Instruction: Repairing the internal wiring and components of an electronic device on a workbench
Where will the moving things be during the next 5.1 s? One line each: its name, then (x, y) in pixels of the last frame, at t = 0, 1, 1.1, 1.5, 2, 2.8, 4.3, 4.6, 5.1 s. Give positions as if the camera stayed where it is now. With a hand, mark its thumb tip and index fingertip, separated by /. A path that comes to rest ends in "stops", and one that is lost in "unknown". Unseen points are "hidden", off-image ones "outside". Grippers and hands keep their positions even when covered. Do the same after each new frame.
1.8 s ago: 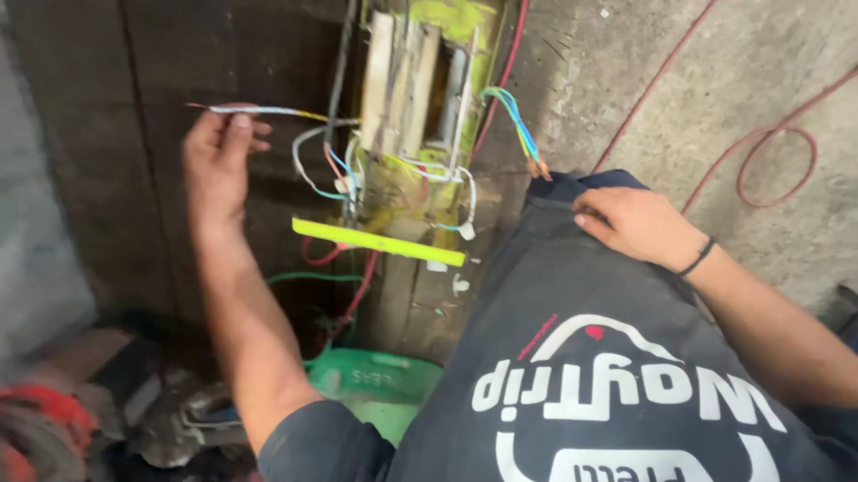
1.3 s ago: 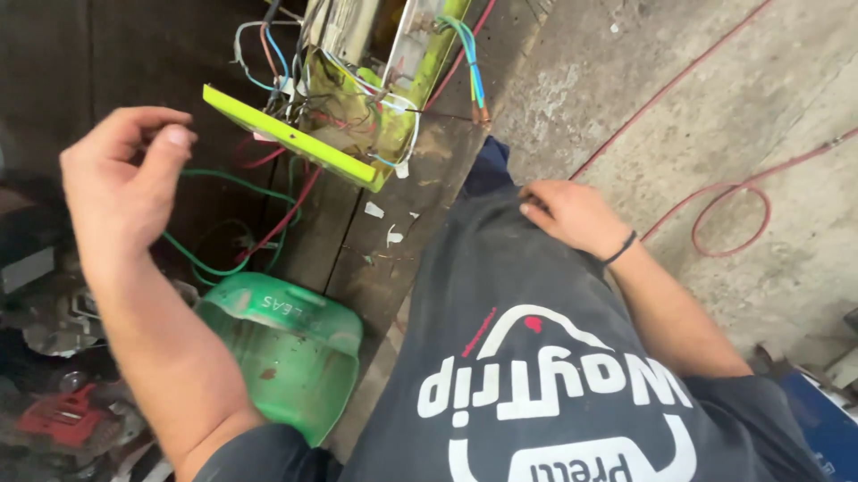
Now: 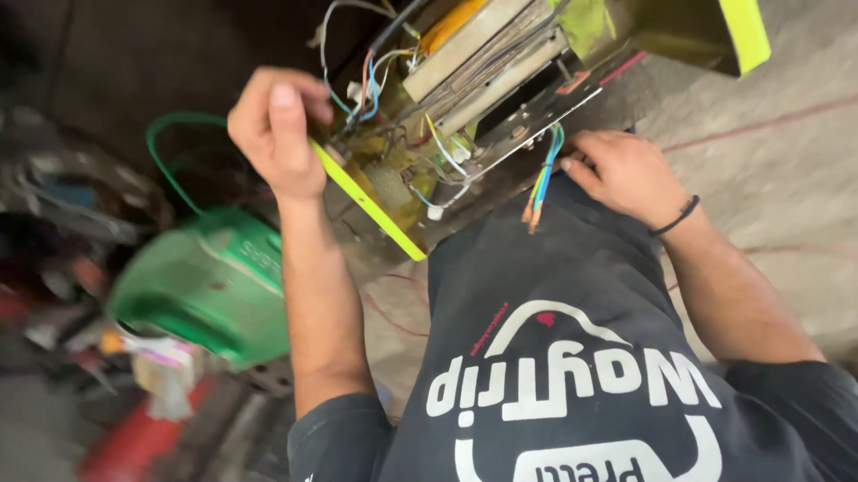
white wire with white tag: (449, 202) (454, 188) (455, 183) (457, 184) (467, 187) (467, 179) (467, 178) (464, 183) (469, 174)
left hand: (283, 86)/(323, 93) (446, 193)/(450, 183) (446, 187)/(448, 180) (447, 188)/(453, 182) (459, 194)/(471, 179) (461, 181)/(464, 183) (467, 176)/(457, 170) (465, 184)/(454, 174) (462, 183)/(461, 175)
right hand: (568, 163)/(576, 154) (654, 75)/(650, 69) (653, 74)/(649, 67) (644, 67)/(636, 60) (636, 74)/(628, 65) (634, 80)/(626, 74) (643, 88)/(637, 83) (645, 83)/(639, 76) (645, 77)/(638, 71)

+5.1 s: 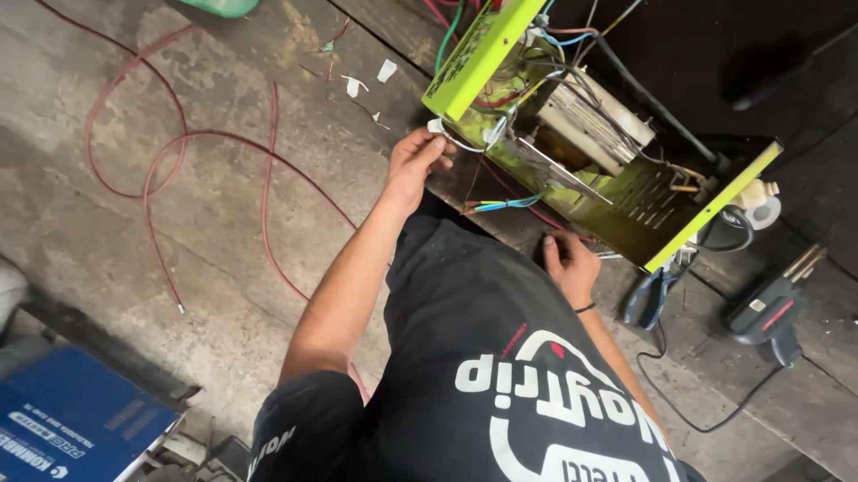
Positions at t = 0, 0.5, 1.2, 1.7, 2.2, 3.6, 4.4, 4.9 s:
blue, yellow and green wire bundle: (500, 205) (500, 205) (500, 205) (500, 205) (500, 205) (500, 205) (474, 185) (485, 158)
left hand: (442, 139)/(446, 136) (447, 141)/(450, 138) (441, 138)/(440, 136) (442, 137)/(438, 139) (439, 128)/(429, 137) (469, 164)/(482, 160) (465, 158)/(483, 142) (466, 157)/(485, 140)
right hand: (548, 239)/(549, 234) (548, 237)/(549, 233) (547, 236)/(549, 232) (549, 237)/(550, 232) (549, 238)/(551, 234) (547, 235)/(549, 230) (491, 180)/(504, 196) (489, 177)/(494, 176)

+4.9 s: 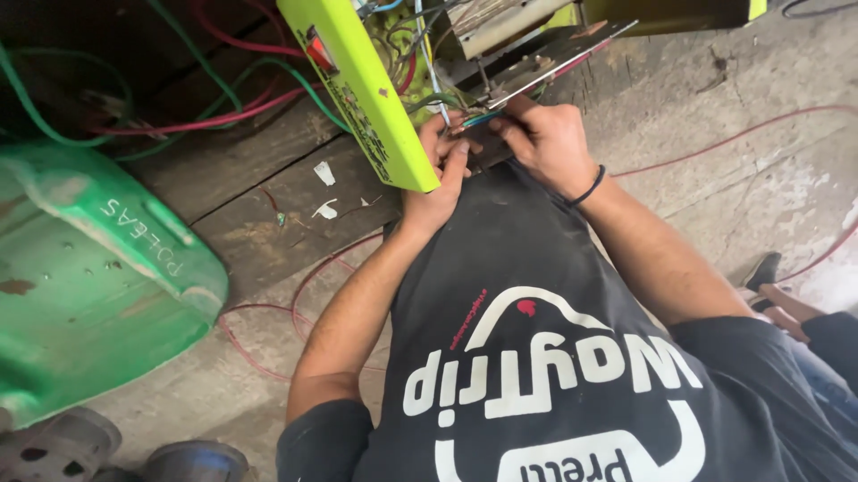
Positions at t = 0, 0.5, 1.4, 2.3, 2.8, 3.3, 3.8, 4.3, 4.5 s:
blue, yellow and green wire bundle: (476, 120) (476, 127) (486, 130) (498, 131) (494, 137) stops
left hand: (465, 144)/(457, 111) (475, 142)/(467, 113) (474, 141)/(469, 129) (484, 141)/(476, 134) (486, 152)/(476, 136) (486, 150)/(479, 139) (481, 148)/(478, 138) stops
right hand: (497, 124)/(499, 117) (497, 127)/(497, 121) (532, 127)/(524, 118) (514, 96)/(530, 135) (513, 101)/(536, 132) (514, 110)/(523, 142) (515, 111)/(518, 137) (516, 107)/(513, 143) (538, 98)/(522, 115)

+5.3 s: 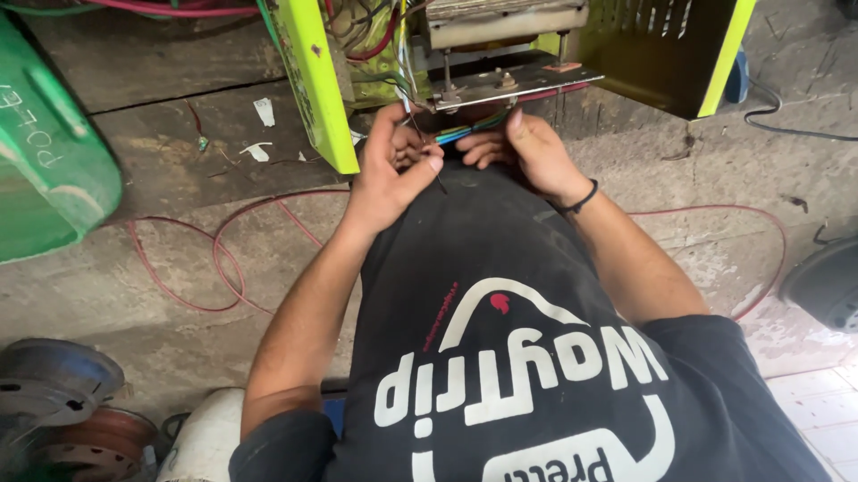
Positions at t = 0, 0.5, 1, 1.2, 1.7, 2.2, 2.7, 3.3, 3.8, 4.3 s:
left hand: (437, 161)/(416, 108) (449, 168)/(444, 136) (430, 160)/(429, 157) (437, 161)/(440, 160) (445, 154)/(439, 158) (443, 156)/(437, 157) (442, 153)/(439, 152) (439, 162)/(434, 147) (455, 181)/(437, 154) (440, 180)/(430, 178)
right hand: (512, 112)/(473, 136) (464, 155)/(482, 136) (460, 153)/(461, 154) (452, 154)/(442, 144) (454, 152)/(444, 148) (458, 145)/(446, 142) (454, 144)/(440, 140) (452, 153)/(449, 157) (449, 159)/(444, 144) (451, 164)/(447, 148)

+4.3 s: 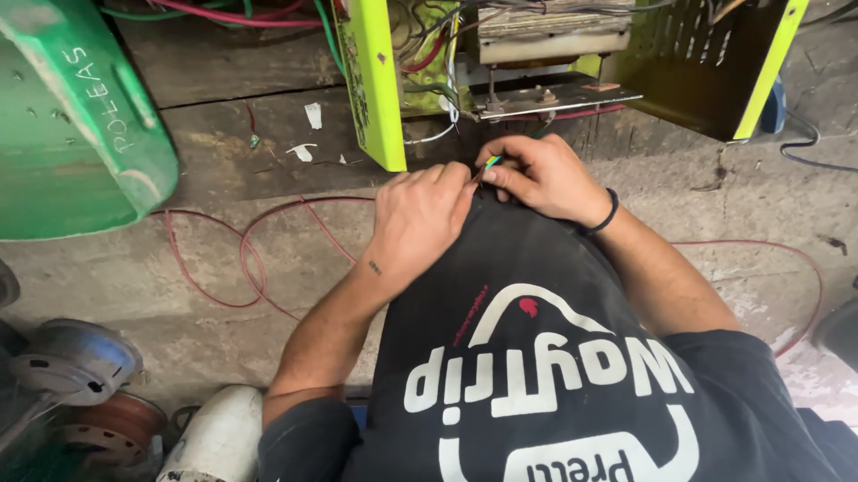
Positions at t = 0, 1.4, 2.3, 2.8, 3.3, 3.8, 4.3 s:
lime-green open electrical device: (556, 54) (545, 20) (555, 67) (554, 66) (552, 67) (550, 64) (548, 39)
left hand: (471, 190)/(461, 188) outside (399, 65)/(386, 86) (398, 65)/(388, 77) (391, 75)/(388, 80) (337, 88)/(387, 84) outside/(374, 12)
right hand: (482, 176)/(479, 161) (758, 9)/(775, 47) (739, 123)/(744, 133) (744, 99)/(755, 104) (749, 94)/(762, 98) (749, 96)/(754, 105) (758, 31)/(767, 54)

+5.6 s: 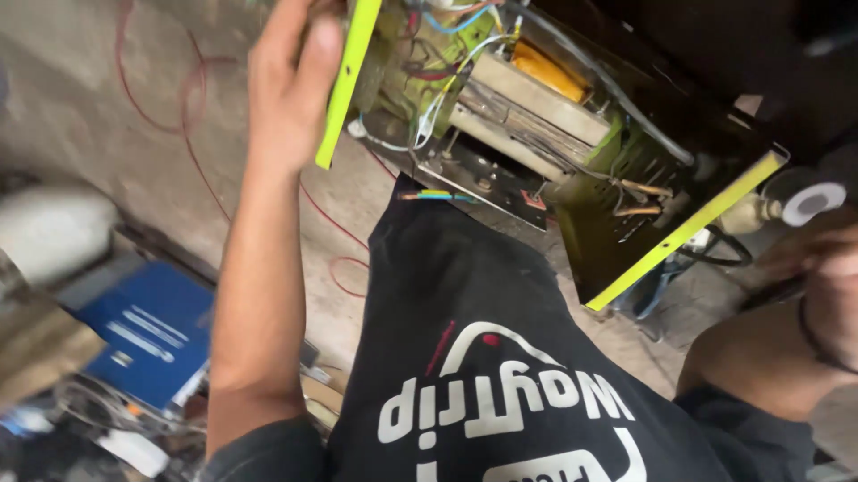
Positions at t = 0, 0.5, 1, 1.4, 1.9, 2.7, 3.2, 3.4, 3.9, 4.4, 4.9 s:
lime-green open electrical device: (530, 120) (519, 134) (526, 133) (536, 137) (528, 131) stops
left hand: (326, 24)/(336, 10) (323, 185)/(316, 112) (332, 172)/(323, 116) (339, 169)/(337, 118) (392, 197)/(354, 165) (424, 192)/(419, 181) (415, 202)/(411, 192) (416, 202)/(412, 188) (426, 200)/(426, 199) (427, 208)/(428, 204) (432, 205)/(425, 186)
right hand: (820, 253)/(800, 249) (752, 135)/(747, 130) (753, 126)/(753, 117) (737, 122)/(759, 114) (727, 125)/(739, 122) outside/(810, 91) (771, 60)/(748, 67) (706, 73)/(701, 59) (652, 65)/(652, 66) outside (650, 8)/outside

